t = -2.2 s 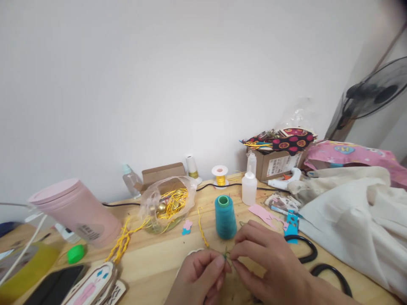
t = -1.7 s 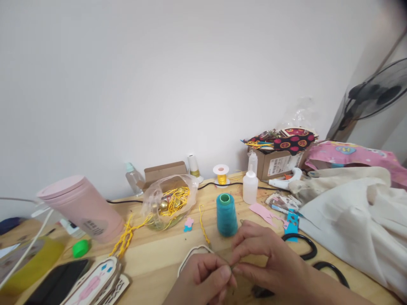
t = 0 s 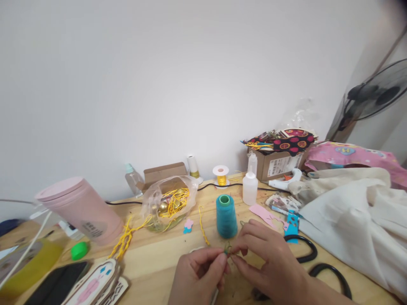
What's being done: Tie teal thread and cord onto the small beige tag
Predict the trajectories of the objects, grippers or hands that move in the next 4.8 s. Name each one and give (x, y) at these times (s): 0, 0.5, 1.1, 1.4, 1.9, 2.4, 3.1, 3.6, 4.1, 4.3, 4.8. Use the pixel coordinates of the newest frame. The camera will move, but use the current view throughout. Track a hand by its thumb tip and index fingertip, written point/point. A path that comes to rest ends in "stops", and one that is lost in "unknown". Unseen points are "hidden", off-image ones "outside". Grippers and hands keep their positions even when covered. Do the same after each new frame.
teal thread tassel with green cord: (228, 252) (227, 253) (226, 259) (227, 261) (225, 258) (227, 263) (226, 259) (221, 248) (224, 250) (225, 252) (228, 259)
left hand: (231, 253)/(230, 275) (230, 255)/(235, 270) (227, 260)/(234, 285) (224, 265)/(231, 290) (223, 262)/(230, 277) (221, 267)/(228, 287) (230, 262)/(227, 285) (220, 248)/(221, 273) (225, 251)/(224, 274) (226, 252)/(224, 277) (227, 261)/(232, 285)
right hand: (237, 252)/(231, 256) (238, 257)/(234, 264) (233, 257)/(228, 260) (235, 259)/(230, 264) (231, 270)/(233, 261) (233, 254)/(234, 267) (230, 259)/(231, 265) (232, 256)/(228, 264) (231, 249)/(230, 263) (232, 243)/(232, 265) (230, 259)/(228, 261)

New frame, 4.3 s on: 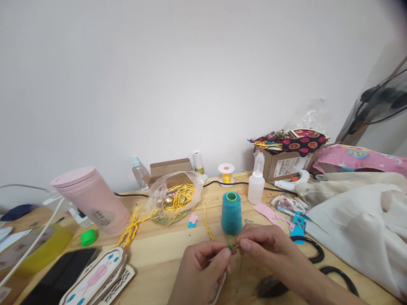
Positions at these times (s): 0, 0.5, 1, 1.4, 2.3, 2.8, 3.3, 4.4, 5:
teal thread tassel with green cord: (231, 247) (234, 254) (235, 255) (237, 257) (236, 265) (237, 271) (236, 268) (246, 296) (221, 280)
left hand: (233, 247)/(230, 271) (234, 256)/(238, 280) (235, 260)/(241, 284) (237, 261)/(240, 285) (236, 269)/(241, 276) (240, 274)/(244, 284) (233, 265)/(239, 287) (239, 300)/outside (237, 282)/(241, 288)
right hand: (240, 238)/(239, 260) (237, 254)/(234, 256) (236, 256)/(238, 255) (237, 262)/(246, 250) (246, 262)/(239, 264) (245, 265)/(239, 268) (245, 268)/(240, 270) (253, 285)/(238, 287) (236, 277)/(233, 264)

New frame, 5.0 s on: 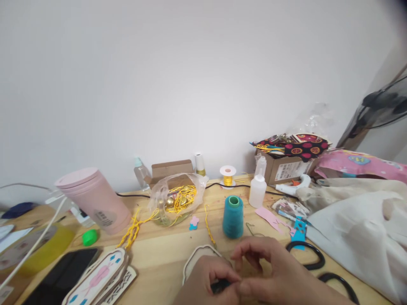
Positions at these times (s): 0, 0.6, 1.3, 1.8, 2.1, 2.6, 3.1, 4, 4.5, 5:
teal thread tassel with green cord: (224, 285) (226, 280) (235, 278) (242, 276) (235, 265) (237, 266) (236, 271) (236, 262) (238, 262) (235, 263)
left hand: (239, 286)/(242, 293) (236, 282)/(237, 291) (234, 279)/(240, 293) (240, 273)/(243, 296) (233, 264)/(235, 283) (234, 266)/(239, 284) (235, 270)/(239, 288) (232, 263)/(237, 257) (233, 264)/(239, 269) (232, 262)/(235, 269)
right hand: (239, 282)/(235, 269) (240, 278)/(238, 284) (239, 258)/(237, 259) (234, 260)/(235, 251) (243, 243)/(240, 247) (239, 269)/(238, 264) (241, 273)/(241, 277) (243, 262)/(242, 271) (242, 259)/(244, 268) (242, 259)/(243, 261)

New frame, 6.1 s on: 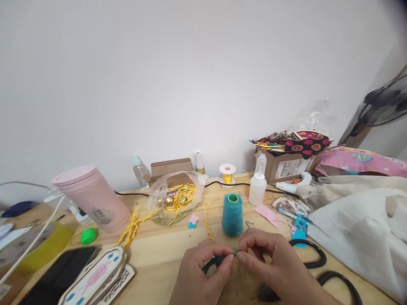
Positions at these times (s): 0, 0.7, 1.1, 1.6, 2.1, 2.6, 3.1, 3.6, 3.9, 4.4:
teal thread tassel with green cord: (232, 255) (235, 257) (229, 247) (230, 248) (229, 265) (239, 271) (229, 255) (228, 256) (229, 257) (231, 250)
left hand: (229, 257)/(235, 261) (236, 257)/(235, 264) (230, 244)/(226, 260) (229, 244)/(228, 259) (232, 262)/(238, 268) (236, 270)/(239, 278) (226, 254)/(230, 260) (223, 253)/(227, 261) (227, 258)/(231, 264) (229, 248)/(229, 257)
right hand: (239, 251)/(240, 260) (242, 254)/(238, 260) (242, 258)/(242, 261) (235, 255)/(231, 265) (245, 255)/(241, 265) (237, 260)/(244, 267) (232, 287)/(239, 292) (246, 232)/(242, 235) (238, 251)/(234, 254) (232, 271)/(232, 261)

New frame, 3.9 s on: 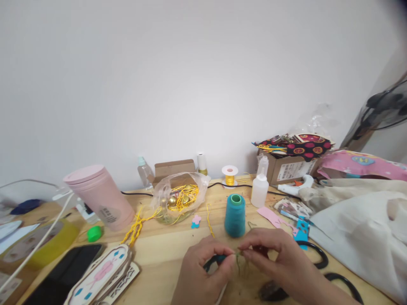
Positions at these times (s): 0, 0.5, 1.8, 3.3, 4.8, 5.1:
teal thread tassel with green cord: (233, 256) (234, 249) (238, 262) (234, 251) (234, 253) (232, 249)
left hand: (231, 257)/(235, 262) (232, 247)/(232, 255) (235, 262)/(240, 270) (231, 253)/(236, 257) (231, 252)/(234, 260) (232, 246)/(233, 254)
right hand: (242, 250)/(238, 253) (236, 269)/(236, 260) (238, 248)/(244, 261) (243, 258)/(240, 271) (244, 244)/(243, 247) (241, 258)/(235, 256)

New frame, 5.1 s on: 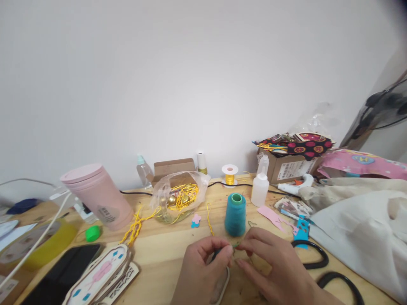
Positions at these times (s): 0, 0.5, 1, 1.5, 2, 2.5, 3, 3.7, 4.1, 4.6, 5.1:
teal thread tassel with green cord: (233, 249) (237, 251) (237, 259) (247, 269) (234, 249) (235, 250) (240, 259) (244, 264) (237, 253) (237, 246) (231, 260)
left hand: (233, 246)/(234, 254) (234, 252)/(238, 257) (235, 261)/(241, 266) (236, 266)/(247, 274) (231, 248)/(232, 252) (234, 249)/(237, 255) (236, 261)/(241, 266) (236, 262)/(244, 271) (238, 252)/(235, 260) (237, 246)/(233, 263) (236, 257)/(240, 261)
right hand: (242, 258)/(236, 256) (246, 256)/(242, 265) (242, 250)/(248, 262) (243, 270)/(250, 275) (247, 260)/(238, 261) (243, 254)/(240, 265) (250, 245)/(248, 258) (241, 265)/(247, 272) (243, 250)/(243, 255) (243, 265)/(244, 260) (247, 260)/(242, 266)

